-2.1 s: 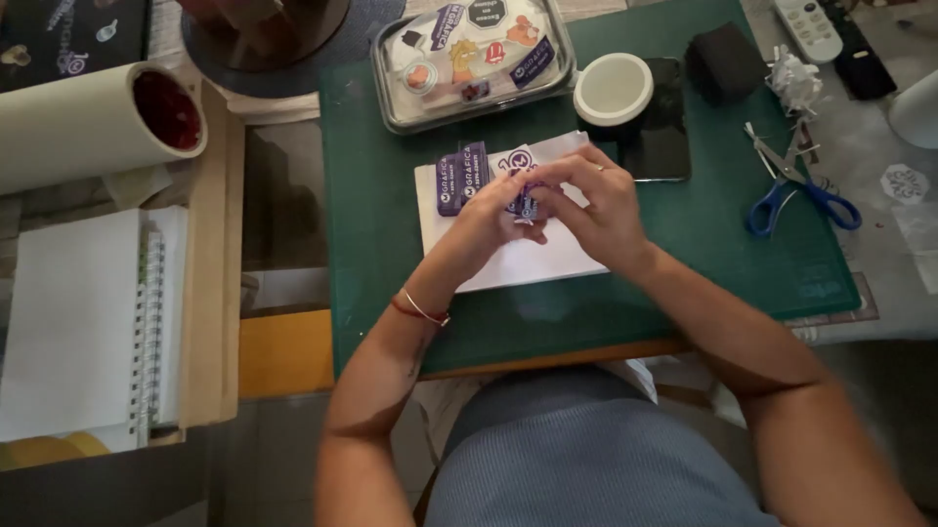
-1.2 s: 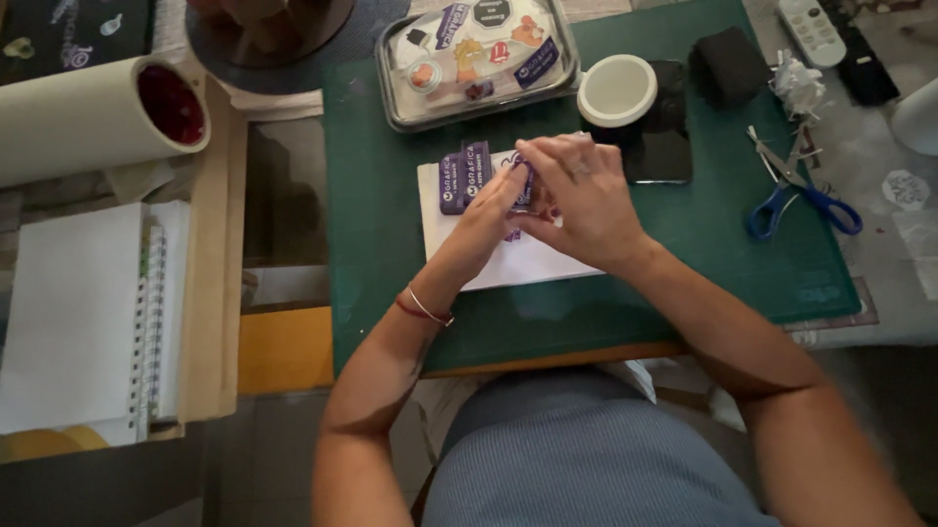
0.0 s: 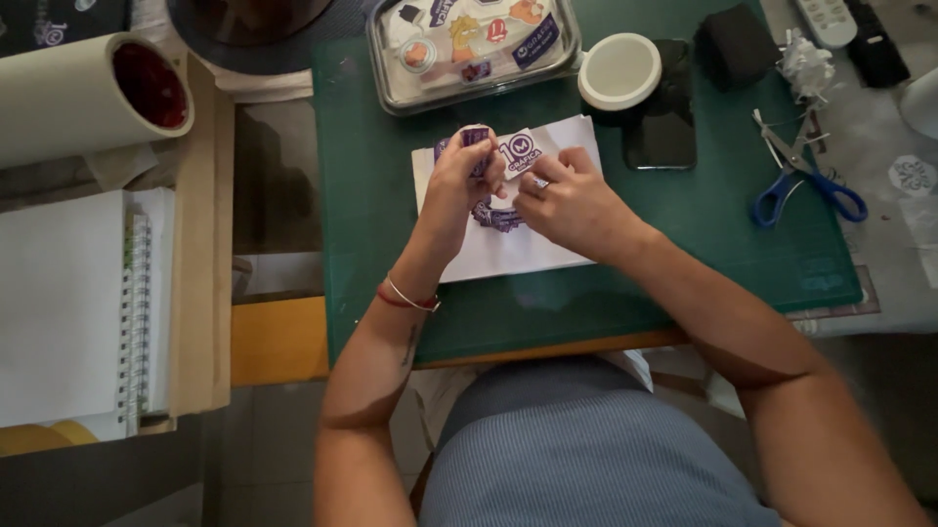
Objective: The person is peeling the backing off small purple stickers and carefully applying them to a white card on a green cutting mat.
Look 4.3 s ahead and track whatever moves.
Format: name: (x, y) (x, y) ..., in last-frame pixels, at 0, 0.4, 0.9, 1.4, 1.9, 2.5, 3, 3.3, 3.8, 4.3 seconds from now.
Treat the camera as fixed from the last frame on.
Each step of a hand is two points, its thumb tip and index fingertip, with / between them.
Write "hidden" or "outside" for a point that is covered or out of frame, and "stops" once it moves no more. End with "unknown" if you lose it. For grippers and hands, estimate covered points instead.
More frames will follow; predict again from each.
stack of small purple stickers: (476, 148) (479, 151) (493, 158) (506, 181) (523, 185) (520, 180) (519, 168) (468, 138) (478, 144) (481, 145)
small purple sticker: hidden hidden (538, 170) (508, 181) hidden hidden hidden hidden hidden hidden
left hand: (488, 142)/(497, 147) (491, 144)/(500, 149) (494, 133)/(514, 161) (508, 134)/(542, 163) (523, 154)/(550, 179) (514, 141)/(543, 163) (534, 166)/(550, 172) (481, 129)/(491, 144) (491, 135)/(500, 155) (494, 138)/(504, 155)
right hand: (520, 203)/(525, 202) (515, 203)/(525, 209) (543, 176)/(535, 164) (540, 177)/(518, 161) (540, 167)/(535, 146) (510, 217)/(518, 142) (511, 206)/(521, 144) (521, 205)/(513, 178) (518, 208)/(522, 205) (520, 211)/(528, 211)

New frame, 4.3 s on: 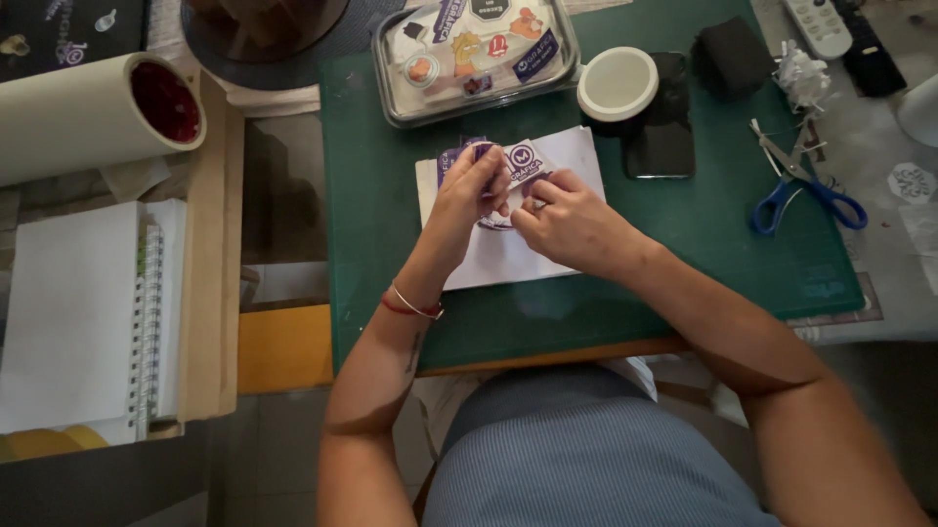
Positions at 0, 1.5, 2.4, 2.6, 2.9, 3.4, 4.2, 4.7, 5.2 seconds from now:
stack of small purple stickers: (482, 157) (486, 155) (487, 157) (488, 158) (491, 159) (491, 159) (491, 158) (492, 160) (520, 211)
left hand: (495, 149)/(505, 166) (498, 151)/(508, 168) (500, 151)/(508, 166) (502, 153)/(512, 169) (506, 158)/(511, 172) (505, 158)/(512, 174) (504, 159)/(512, 173) (504, 159)/(512, 173) (521, 175)/(541, 195)
right hand: (521, 220)/(529, 220) (521, 235)/(518, 222) (535, 226)/(528, 217) (533, 213)/(532, 202) (533, 222)/(528, 213) (525, 238)/(512, 225) (535, 221)/(529, 212) (538, 211)/(532, 206) (530, 204)/(530, 200)

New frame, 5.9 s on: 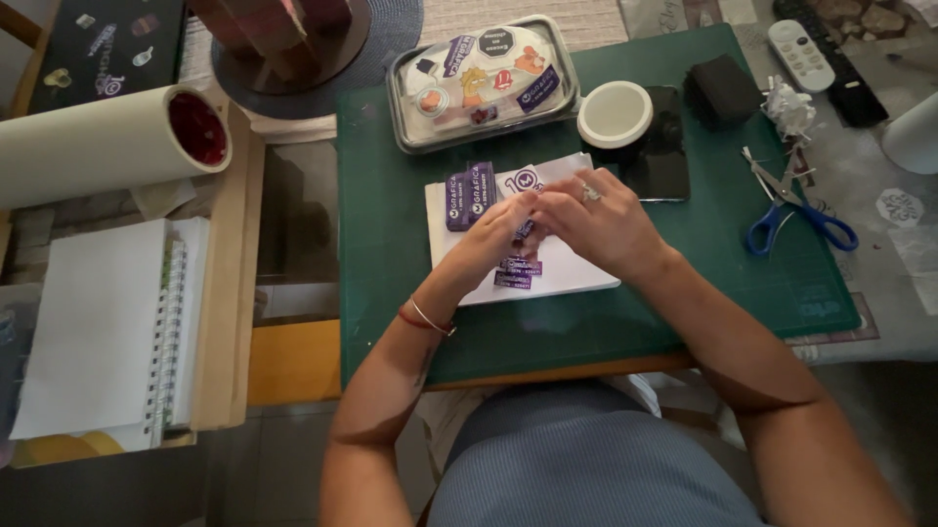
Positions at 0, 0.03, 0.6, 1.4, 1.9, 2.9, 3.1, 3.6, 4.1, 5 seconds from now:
stack of small purple stickers: (523, 228) (523, 228) (530, 224) (529, 208) (526, 208) (524, 203) (525, 200) (524, 198) (483, 175) (485, 176)
left hand: (530, 193)/(555, 216) (530, 192)/(554, 216) (535, 194)/(559, 217) (526, 184)/(552, 196) (519, 184)/(542, 203) (541, 197)/(556, 201) (541, 194)/(558, 197) (543, 199)/(564, 197) (496, 166)/(507, 180) (499, 169)/(508, 186)
right hand: (535, 217)/(537, 202) (536, 215)/(537, 200) (541, 207)/(542, 192) (519, 234)/(522, 174) (521, 232)/(523, 173) (517, 240)/(516, 183) (515, 236)/(518, 178) (518, 233)/(522, 178) (511, 280)/(511, 248) (520, 261)/(513, 251)

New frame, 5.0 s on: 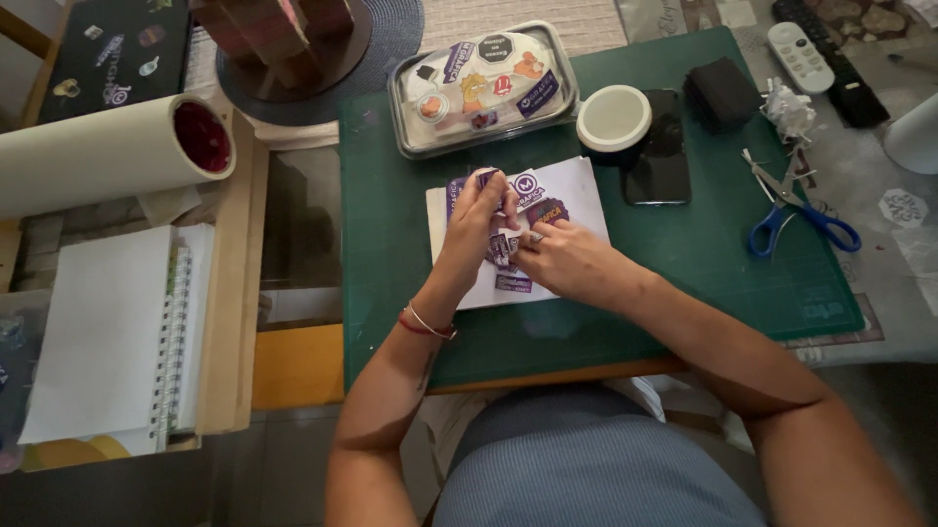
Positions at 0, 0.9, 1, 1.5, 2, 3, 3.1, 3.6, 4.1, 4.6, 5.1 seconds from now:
stack of small purple stickers: (485, 181) (486, 180) (487, 179) (495, 187) (525, 210) (477, 178) (479, 179) (483, 178) (509, 195) (516, 200) (518, 199)
left hand: (499, 174)/(508, 191) (499, 172)/(511, 190) (498, 173)/(510, 190) (507, 178)/(518, 198) (516, 186)/(541, 211) (484, 168)/(503, 186) (488, 169)/(506, 189) (491, 170)/(508, 189) (519, 186)/(532, 208) (528, 198)/(533, 219) (525, 195)/(532, 214)
right hand: (520, 265)/(514, 255) (517, 238)/(526, 244) (528, 227)/(530, 229) (544, 211)/(541, 193) (536, 217)/(545, 207) (522, 258)/(523, 249) (524, 248)/(528, 244) (523, 240)/(526, 241) (542, 211)/(536, 203) (548, 197)/(543, 193) (544, 206)/(538, 190)

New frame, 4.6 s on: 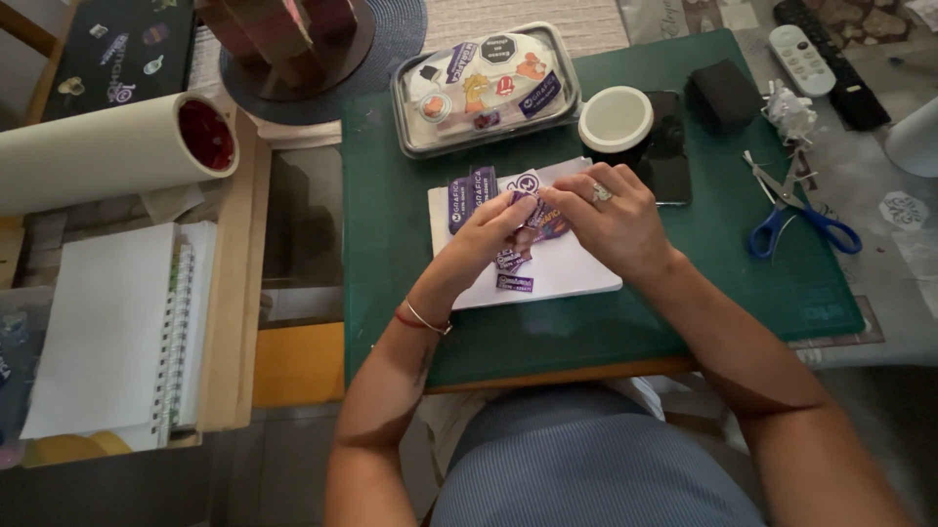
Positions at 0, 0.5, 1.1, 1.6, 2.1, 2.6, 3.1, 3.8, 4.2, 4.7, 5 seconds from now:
stack of small purple stickers: (517, 201) (519, 200) (533, 214) (532, 212) (529, 204) (525, 208) (534, 216) (538, 210) stops
left hand: (529, 199)/(534, 220) (526, 196)/(534, 215) (535, 191)/(558, 213) (535, 193)/(555, 214) (542, 200)/(561, 202) (550, 201)/(561, 204) (538, 210)/(555, 197) (535, 199)/(558, 194) (536, 210)/(558, 195) (543, 214)/(563, 196) (536, 200)/(561, 194)
right hand: (549, 198)/(545, 194) (546, 207)/(540, 191) (545, 200)/(540, 173) (537, 204)/(531, 179) (522, 242)/(522, 178) (518, 236)/(513, 184) (526, 239)/(527, 185) (527, 239)/(527, 180) (533, 233)/(534, 173) (539, 231)/(532, 169) (535, 234)/(528, 180)

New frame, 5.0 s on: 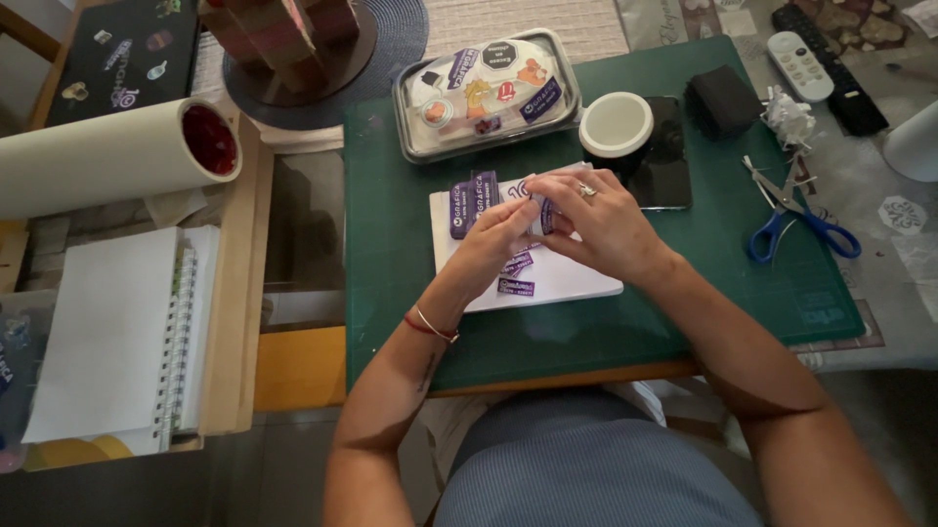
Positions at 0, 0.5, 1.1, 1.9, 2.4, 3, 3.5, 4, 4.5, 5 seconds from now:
stack of small purple stickers: (541, 214) (543, 215) (550, 209) (546, 211) (544, 213) (537, 214) (522, 200) (498, 182) (507, 186) (510, 189)
left hand: (537, 205)/(562, 199) (543, 209)/(564, 196) (537, 200)/(560, 190) (539, 202)/(562, 203) (542, 204)/(559, 192) (549, 213)/(548, 225) (530, 195)/(545, 193) (497, 175)/(517, 164) (507, 180)/(525, 168) (511, 181)/(529, 170)
right hand: (536, 238)/(529, 184) (534, 244)/(533, 190) (538, 231)/(542, 178) (541, 234)/(536, 180) (538, 237)/(532, 180) (529, 237)/(529, 182) (527, 236)/(543, 163) (513, 285)/(513, 271) (521, 276)/(520, 257) (511, 285)/(516, 250)

